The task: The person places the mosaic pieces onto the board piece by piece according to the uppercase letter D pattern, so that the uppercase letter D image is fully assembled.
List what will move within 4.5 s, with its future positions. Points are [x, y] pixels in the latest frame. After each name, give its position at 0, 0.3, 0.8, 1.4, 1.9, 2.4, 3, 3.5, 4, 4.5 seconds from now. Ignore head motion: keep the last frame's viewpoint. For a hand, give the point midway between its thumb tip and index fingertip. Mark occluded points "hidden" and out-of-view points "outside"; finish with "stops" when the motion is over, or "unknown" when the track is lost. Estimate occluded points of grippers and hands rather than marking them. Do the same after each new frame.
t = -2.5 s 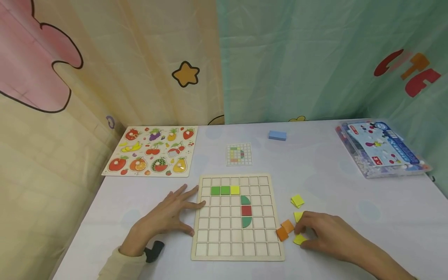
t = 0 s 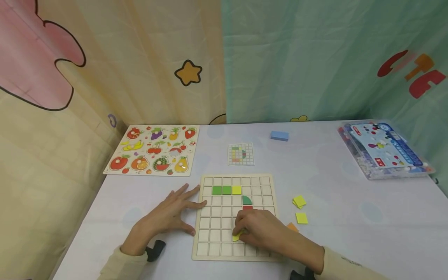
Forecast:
orange square tile: [292, 227] [292, 227] [292, 227] [292, 227] [292, 230] [290, 225] [256, 230] [230, 235] [225, 236] [225, 236]
right hand: [236, 239] [236, 239] [241, 237] [278, 231] [290, 235] [287, 231] [253, 236] [228, 239] [222, 239] [222, 241]

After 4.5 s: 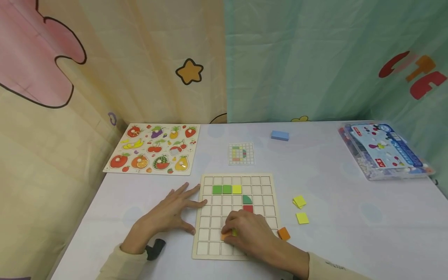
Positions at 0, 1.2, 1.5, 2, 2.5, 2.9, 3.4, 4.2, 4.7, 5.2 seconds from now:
orange square tile: [283, 233] [284, 235] [284, 234] [276, 229] [249, 228] [227, 231] [216, 235] stops
right hand: [222, 240] [280, 238] [281, 238] [273, 234] [247, 232] [224, 235] [215, 239] [233, 232] [277, 224] [296, 222]

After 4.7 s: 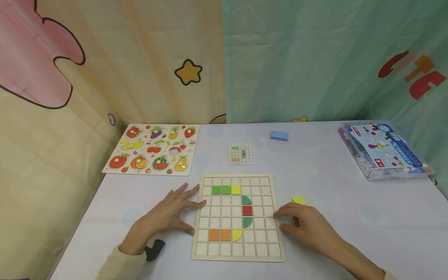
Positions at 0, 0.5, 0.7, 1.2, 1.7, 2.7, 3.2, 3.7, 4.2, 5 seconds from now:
yellow square tile: [301, 217] [301, 217] [302, 219] [298, 218] [258, 220] [214, 223] stops
right hand: [276, 224] [295, 223] [300, 223] [295, 222] [255, 224] [211, 227] [216, 224] [254, 212] [291, 204] [294, 204]

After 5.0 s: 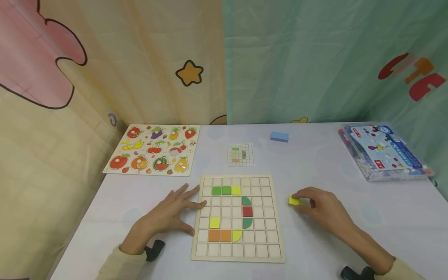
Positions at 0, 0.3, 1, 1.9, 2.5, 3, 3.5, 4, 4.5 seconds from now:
yellow square tile: [294, 201] [275, 201] [220, 211] [215, 211] stops
yellow square tile: [298, 204] [298, 204] [298, 204] [298, 204] [298, 204] [298, 203] [298, 203] [275, 199] hidden
right hand: [294, 204] [275, 205] [219, 215] [223, 211] [275, 205] [298, 206] [299, 206] [275, 202] unknown

